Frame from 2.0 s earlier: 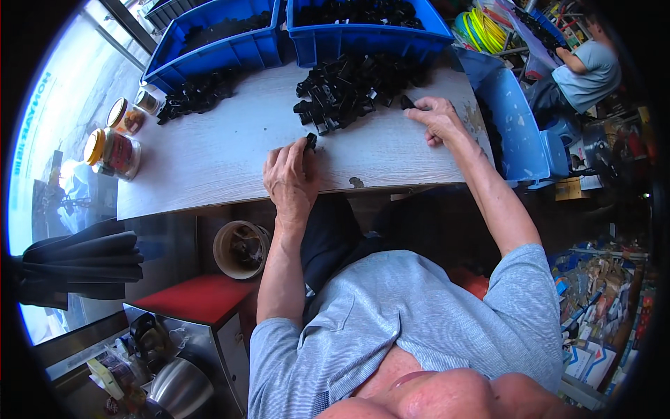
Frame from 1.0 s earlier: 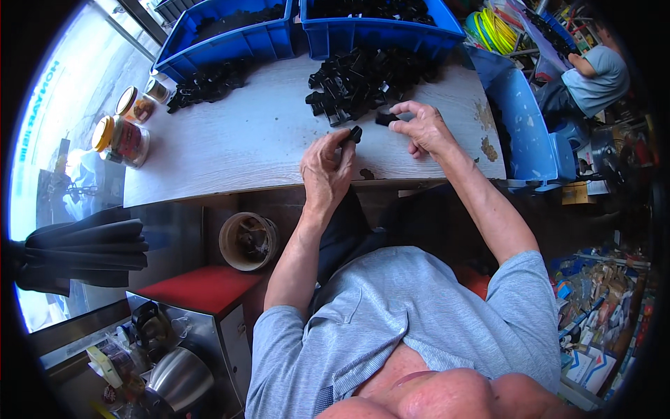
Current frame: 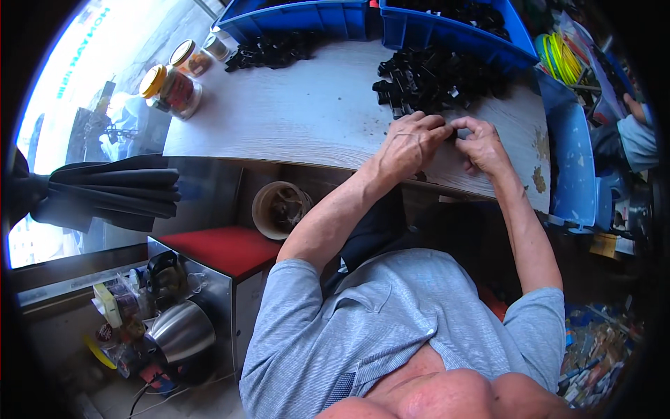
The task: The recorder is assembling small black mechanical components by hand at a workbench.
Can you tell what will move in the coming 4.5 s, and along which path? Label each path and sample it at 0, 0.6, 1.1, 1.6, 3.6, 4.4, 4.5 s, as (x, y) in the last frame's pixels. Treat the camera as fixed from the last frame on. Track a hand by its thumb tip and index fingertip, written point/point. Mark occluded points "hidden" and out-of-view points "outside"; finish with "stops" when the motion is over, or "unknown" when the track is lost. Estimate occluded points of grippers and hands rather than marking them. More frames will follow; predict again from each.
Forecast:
small black plastic insert: hidden hidden hidden (303, 53) (461, 112) hidden hidden
black plastic clip housing: hidden hidden hidden hidden (465, 124) (448, 132) (451, 133)
left hand: (437, 140)/(450, 126) (356, 76)/(358, 65) (311, 57)/(298, 51) (304, 60)/(300, 53) (457, 116)/(459, 108) (431, 134)/(446, 123) (430, 142)/(448, 127)
right hand: (457, 142)/(450, 127) (457, 141)/(460, 131) (531, 112)/(534, 115) (499, 86)/(502, 94) (467, 128)/(467, 129) (450, 141)/(446, 126) (450, 141)/(447, 127)

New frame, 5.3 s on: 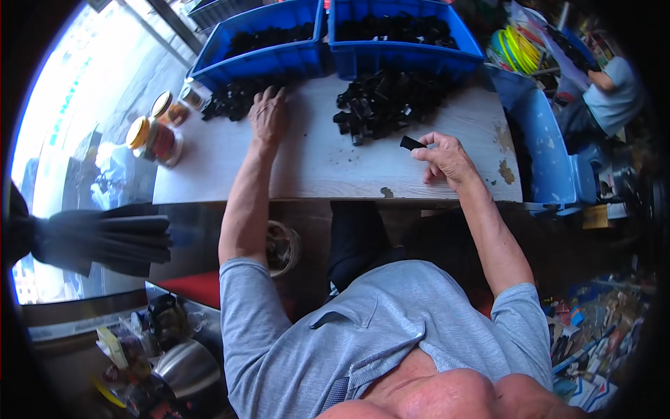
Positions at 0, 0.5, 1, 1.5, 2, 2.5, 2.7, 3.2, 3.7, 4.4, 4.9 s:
black plastic clip housing: hidden hidden (424, 115) (427, 111) (428, 123) (421, 142) (418, 141) (415, 140) (419, 141) (400, 147) (401, 157)
small black plastic insert: hidden hidden hidden hidden (275, 114) (416, 133) (409, 129) hidden hidden hidden hidden
small black plastic insert: hidden hidden hidden hidden hidden (267, 108) (267, 108) (261, 109) (257, 110) (392, 143) hidden
left hand: (280, 103)/(285, 88) (281, 104)/(279, 93) (270, 102)/(269, 97) (262, 106)/(262, 94) (283, 107)/(276, 94) (407, 147)/(412, 125) (397, 139)/(403, 125) (260, 111)/(259, 106) (256, 113)/(253, 111) (390, 152)/(391, 139) (385, 179)/(396, 152)
right hand: (415, 151)/(419, 145) (479, 117)/(482, 116) (415, 125)/(419, 108) (425, 119)/(428, 114) (434, 127)/(436, 132) (422, 141)/(422, 148) (422, 142)/(423, 149) (422, 142)/(424, 145) (424, 142)/(424, 140) (397, 158)/(396, 144) (397, 166)/(393, 154)

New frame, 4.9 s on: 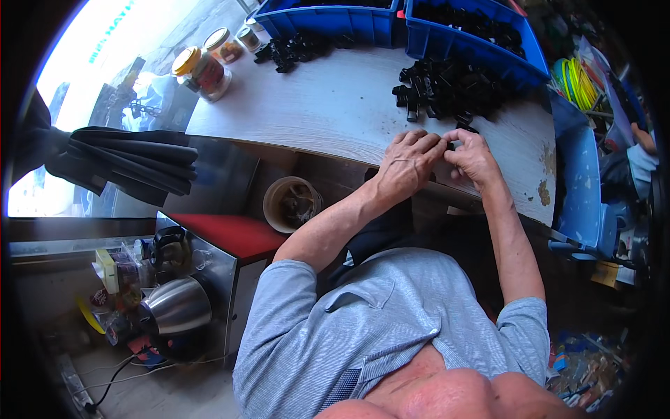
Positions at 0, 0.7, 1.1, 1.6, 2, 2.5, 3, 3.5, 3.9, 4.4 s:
black plastic clip housing: (450, 146) (528, 135) hidden hidden hidden hidden hidden hidden hidden hidden
small black plastic insert: hidden (306, 68) (359, 95) (365, 101) (403, 119) (427, 128) (449, 149) (449, 150) hidden hidden
black plastic clip housing: (467, 128) (467, 128) (467, 128) (464, 138) (444, 144) (446, 143) (458, 150) (456, 150) (457, 151) (451, 147)
left hand: (430, 163)/(447, 140) (304, 75)/(304, 67) (352, 100)/(354, 91) (350, 108)/(352, 95) (392, 124)/(398, 114) (417, 137)/(426, 123) (438, 150)/(456, 143) (440, 152)/(455, 142) (430, 169)/(455, 143) (400, 102)/(415, 88)
right hand: (445, 154)/(443, 142) (523, 140)/(527, 138) (477, 139)/(485, 129) (463, 147)/(468, 140) (449, 154)/(453, 143) (450, 156)/(451, 144) (454, 159)/(453, 147) stops

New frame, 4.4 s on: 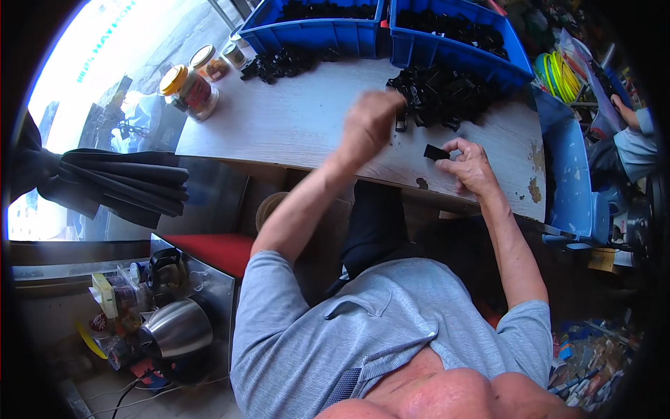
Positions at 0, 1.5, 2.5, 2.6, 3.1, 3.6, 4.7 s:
black plastic clip housing: (437, 153) (528, 137) hidden hidden hidden hidden hidden
small black plastic insert: hidden (333, 82) (416, 132) (418, 131) hidden hidden hidden
black plastic clip housing: hidden (448, 122) (434, 140) (434, 143) (442, 144) (437, 148) (529, 132)
small black plastic insert: hidden hidden (296, 101) (296, 101) (296, 101) (296, 101) (356, 108)
left hand: (382, 113)/(396, 98) (329, 84)/(322, 87) (410, 143)/(410, 127) (414, 143)/(413, 128) (429, 149)/(437, 136) (407, 145)/(418, 127) (352, 130)/(358, 116)
right hand: (440, 164)/(442, 153) (526, 135)/(528, 138) (436, 150)/(447, 150) (441, 152)/(447, 142) (441, 155)/(437, 140) (442, 156)/(444, 146) (466, 120)/(472, 113)

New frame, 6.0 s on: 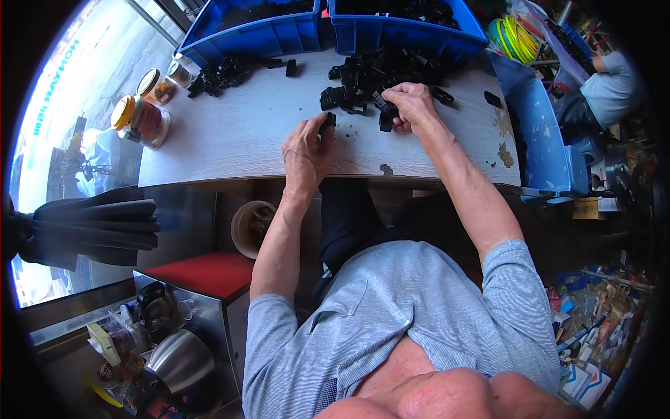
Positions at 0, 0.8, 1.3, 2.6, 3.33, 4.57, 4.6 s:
small black plastic insert: (329, 122) (392, 117) (414, 119) hidden hidden hidden hidden
black plastic clip housing: (384, 106) (411, 120) (416, 131) hidden hidden hidden hidden
small black plastic insert: (291, 68) (291, 68) (291, 68) (300, 71) (418, 117) hidden hidden
black plastic clip housing: (443, 96) (443, 96) (443, 96) (443, 96) (439, 122) (437, 133) (438, 134)
left hand: (327, 128)/(325, 115) (386, 134)/(390, 116) (399, 125)/(407, 110) (295, 75)/(294, 69) (404, 124)/(410, 111) (416, 147)/(435, 126) (416, 147)/(435, 126)
right hand: (383, 89)/(387, 96) (414, 129)/(421, 121) (418, 139)/(417, 128) (487, 108)/(493, 105) (440, 132)/(444, 123) (436, 143)/(432, 132) (436, 143)/(433, 133)

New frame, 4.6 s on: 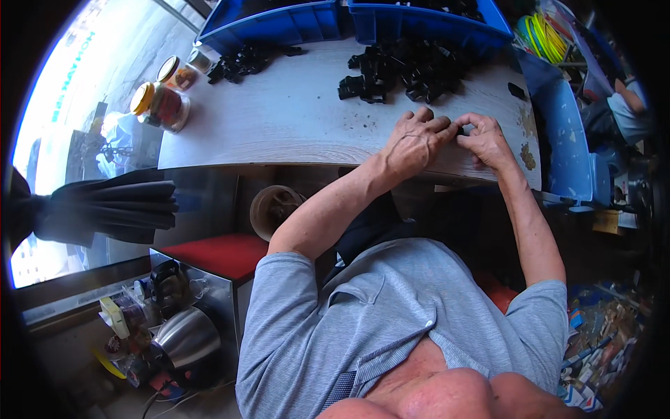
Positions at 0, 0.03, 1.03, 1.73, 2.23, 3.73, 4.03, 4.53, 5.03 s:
black plastic clip housing: (460, 130) (460, 131) (529, 108) hidden hidden hidden hidden hidden hidden
small black plastic insert: (295, 51) (295, 51) (303, 69) (317, 82) (410, 105) hidden hidden hidden hidden
black plastic clip housing: hidden hidden hidden (436, 97) (431, 111) (442, 121) (437, 116) stops
small black plastic insert: hidden hidden hidden hidden hidden hidden hidden (241, 64) (258, 74)
left hand: (438, 142)/(458, 122) (438, 142)/(458, 122) (304, 86)/(309, 74) (314, 92)/(312, 76) (400, 113)/(406, 96) (427, 132)/(445, 111) (269, 59)/(245, 48) (250, 69)/(242, 61) (274, 81)/(270, 69)
right hand: (459, 139)/(455, 128) (459, 139)/(456, 128) (513, 105)/(515, 109) (430, 94)/(436, 98) (434, 120)/(440, 108) (441, 128)/(438, 118) (437, 124)/(440, 115) stops

